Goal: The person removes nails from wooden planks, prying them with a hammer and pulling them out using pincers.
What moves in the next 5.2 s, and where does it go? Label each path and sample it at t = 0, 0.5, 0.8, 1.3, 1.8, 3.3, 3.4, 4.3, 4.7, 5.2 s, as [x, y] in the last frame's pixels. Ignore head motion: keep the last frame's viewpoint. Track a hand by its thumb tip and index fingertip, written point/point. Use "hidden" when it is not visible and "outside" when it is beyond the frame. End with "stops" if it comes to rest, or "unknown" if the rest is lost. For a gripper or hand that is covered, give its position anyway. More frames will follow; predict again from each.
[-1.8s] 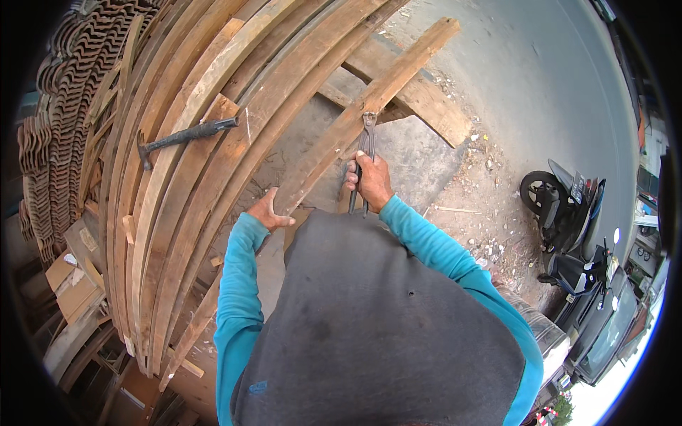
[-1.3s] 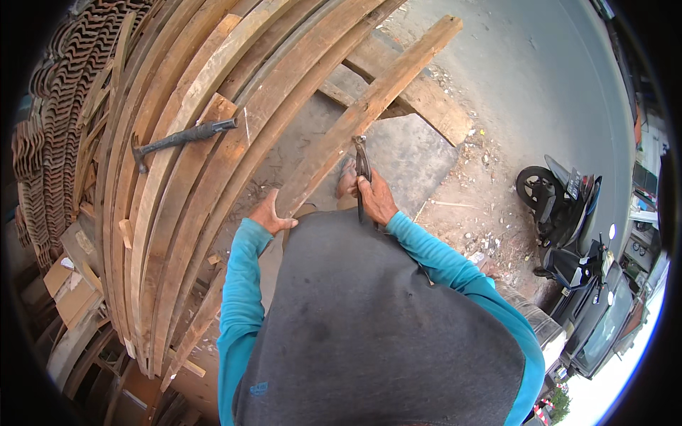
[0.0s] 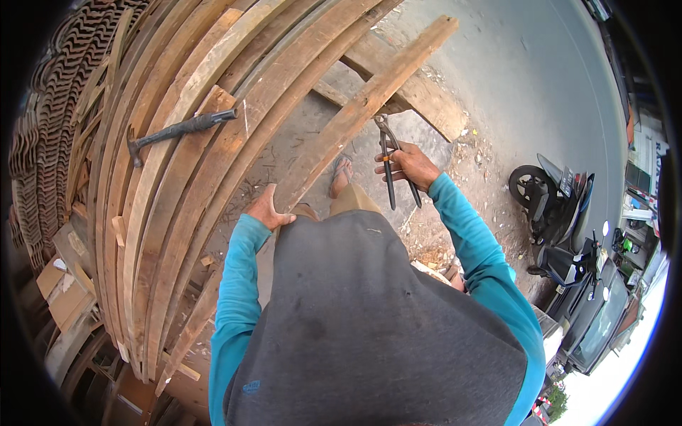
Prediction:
black metal pincers: [388, 151] [408, 136] [405, 140] [358, 181] [371, 175] [343, 190] [345, 189] [320, 213] [329, 217] [303, 216]
long wooden plank: [302, 177] [302, 178] [301, 180] [296, 183] [295, 189] [293, 189] [292, 188] [253, 228] [255, 232] [251, 226]
left hand: [293, 219]/[273, 184] [293, 219]/[276, 190] [292, 221]/[272, 190] [295, 219]/[272, 183] [297, 218]/[278, 184] [295, 216]/[278, 178] [295, 215]/[277, 178] [245, 265]/[227, 235] [246, 264]/[232, 242] [238, 261]/[226, 238]
right hand: [394, 156]/[383, 147] [413, 135]/[402, 135] [398, 136]/[392, 146] [361, 190]/[353, 185] [377, 184]/[374, 170] [339, 192]/[333, 190] [342, 192]/[335, 190] [335, 232]/[324, 213] [344, 224]/[329, 215] [310, 233]/[311, 225]

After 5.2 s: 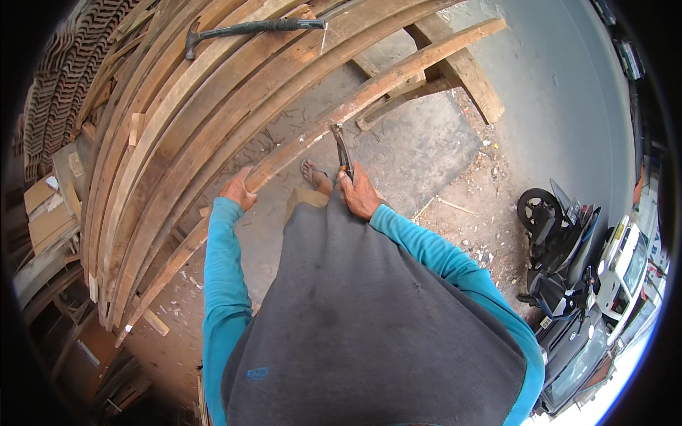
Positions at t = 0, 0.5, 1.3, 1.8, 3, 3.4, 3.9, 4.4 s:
black metal pincers: [343, 154] [377, 151] [362, 143] [363, 164] [339, 151] [340, 190] [337, 182] [344, 186]
long wooden plank: [279, 161] [282, 162] [283, 163] [286, 163] [291, 144] [260, 177] [265, 178] [269, 183]
left hand: [255, 195]/[249, 167] [259, 199]/[251, 172] [259, 194]/[253, 166] [268, 196]/[260, 171] [264, 182]/[262, 157] [245, 225]/[231, 181] [232, 223]/[226, 196] [236, 227]/[226, 201]
right hand: [347, 172]/[347, 167] [391, 163]/[375, 155] [354, 162]/[358, 157] [368, 174]/[362, 162] [338, 170]/[346, 163] [343, 201]/[336, 192] [342, 199]/[338, 183] [348, 194]/[351, 195]

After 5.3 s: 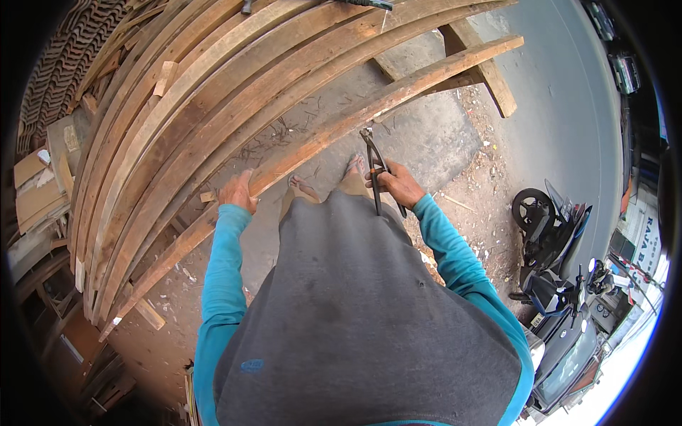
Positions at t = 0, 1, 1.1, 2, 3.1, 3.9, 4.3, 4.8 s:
black metal pincers: [374, 162] [342, 165] [345, 173] [379, 159] [356, 179] [318, 198] [325, 203] [316, 194]
long wooden plank: [298, 152] [297, 154] [296, 155] [304, 160] [303, 156] [275, 163] [267, 173] [274, 177]
left hand: [253, 199]/[250, 171] [255, 198]/[251, 169] [257, 198]/[253, 170] [259, 205]/[253, 176] [258, 203]/[252, 174] [257, 200]/[241, 161] [213, 235]/[203, 200] [211, 237]/[203, 213]
right hand: [380, 174]/[370, 171] [343, 184]/[341, 178] [347, 191]/[345, 180] [378, 168]/[370, 170] [368, 183]/[354, 181] [315, 212]/[312, 205] [324, 220]/[325, 204] [322, 213]/[319, 197]

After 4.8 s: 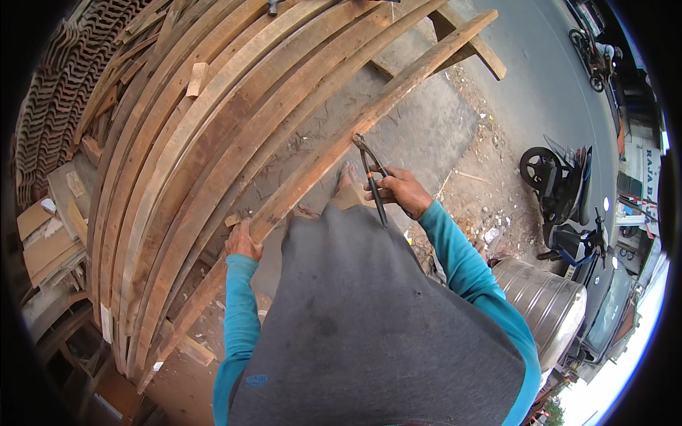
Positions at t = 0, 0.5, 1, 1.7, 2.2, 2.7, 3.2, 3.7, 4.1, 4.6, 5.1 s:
black metal pincers: [371, 167] [377, 162] [352, 162] [378, 179] [374, 174] [377, 162] [378, 160] [385, 153] [389, 135] [358, 188] [352, 198]
left hand: [258, 245]/[246, 221] [261, 245]/[245, 221] [264, 237]/[251, 218] [274, 218]/[261, 194] [279, 224]/[264, 202] [280, 228]/[264, 204] [280, 227]/[266, 204] [280, 229]/[265, 204] [271, 226]/[260, 205] [279, 227]/[264, 204] [284, 224]/[271, 205]
right hand: [382, 181]/[372, 171] [393, 169]/[379, 163] [350, 183]/[351, 173] [381, 196]/[377, 185] [382, 186]/[376, 181] [394, 182]/[395, 163] [398, 178]/[397, 157] [409, 158]/[409, 155] [404, 144]/[407, 140] [378, 203]/[365, 202] [364, 212]/[356, 206]

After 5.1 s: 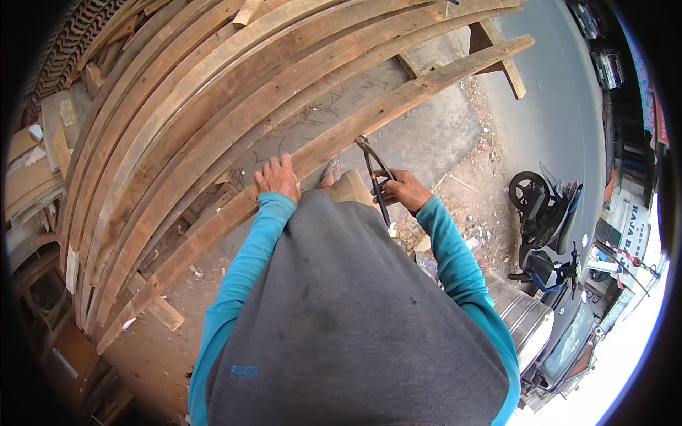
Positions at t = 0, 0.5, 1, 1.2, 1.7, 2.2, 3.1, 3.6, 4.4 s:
black metal pincers: [375, 169] [346, 157] [362, 171] [354, 186] [312, 197] [313, 205] [334, 206] [340, 206] [382, 173]
long wooden plank: [332, 142] [317, 140] [295, 158] [285, 166] [272, 177] [268, 184] [287, 184] [289, 185] [299, 169]
left hand: [294, 183]/[287, 160] [287, 177]/[279, 152] [247, 216]/[227, 184] [201, 252]/[178, 226] [198, 248]/[192, 224] [199, 253]/[189, 227] [229, 245]/[220, 216] [228, 245]/[219, 217] [222, 239]/[218, 213]
right hand: [386, 185]/[375, 179] [341, 181]/[341, 176] [367, 191]/[361, 186] [364, 205]/[354, 191] [325, 217]/[314, 199] [315, 217]/[306, 211] [346, 223]/[336, 206] [346, 215]/[335, 206] [382, 185]/[381, 170]

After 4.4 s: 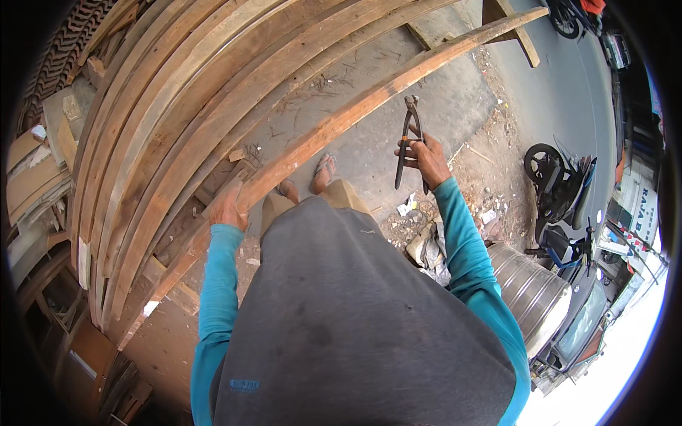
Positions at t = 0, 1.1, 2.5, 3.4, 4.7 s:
black metal pincers: [411, 132] [340, 186] [328, 196] [313, 209] [312, 207]
long wooden plank: [323, 134] [302, 152] [270, 166] [264, 185] [246, 183]
left hand: [245, 212]/[239, 185] [251, 209]/[243, 182] [226, 229]/[207, 198] [227, 237]/[211, 215] [209, 245]/[187, 216]
right hand: [413, 144]/[409, 130] [354, 207]/[342, 187] [336, 214]/[329, 194] [324, 222]/[314, 208] [319, 224]/[311, 211]

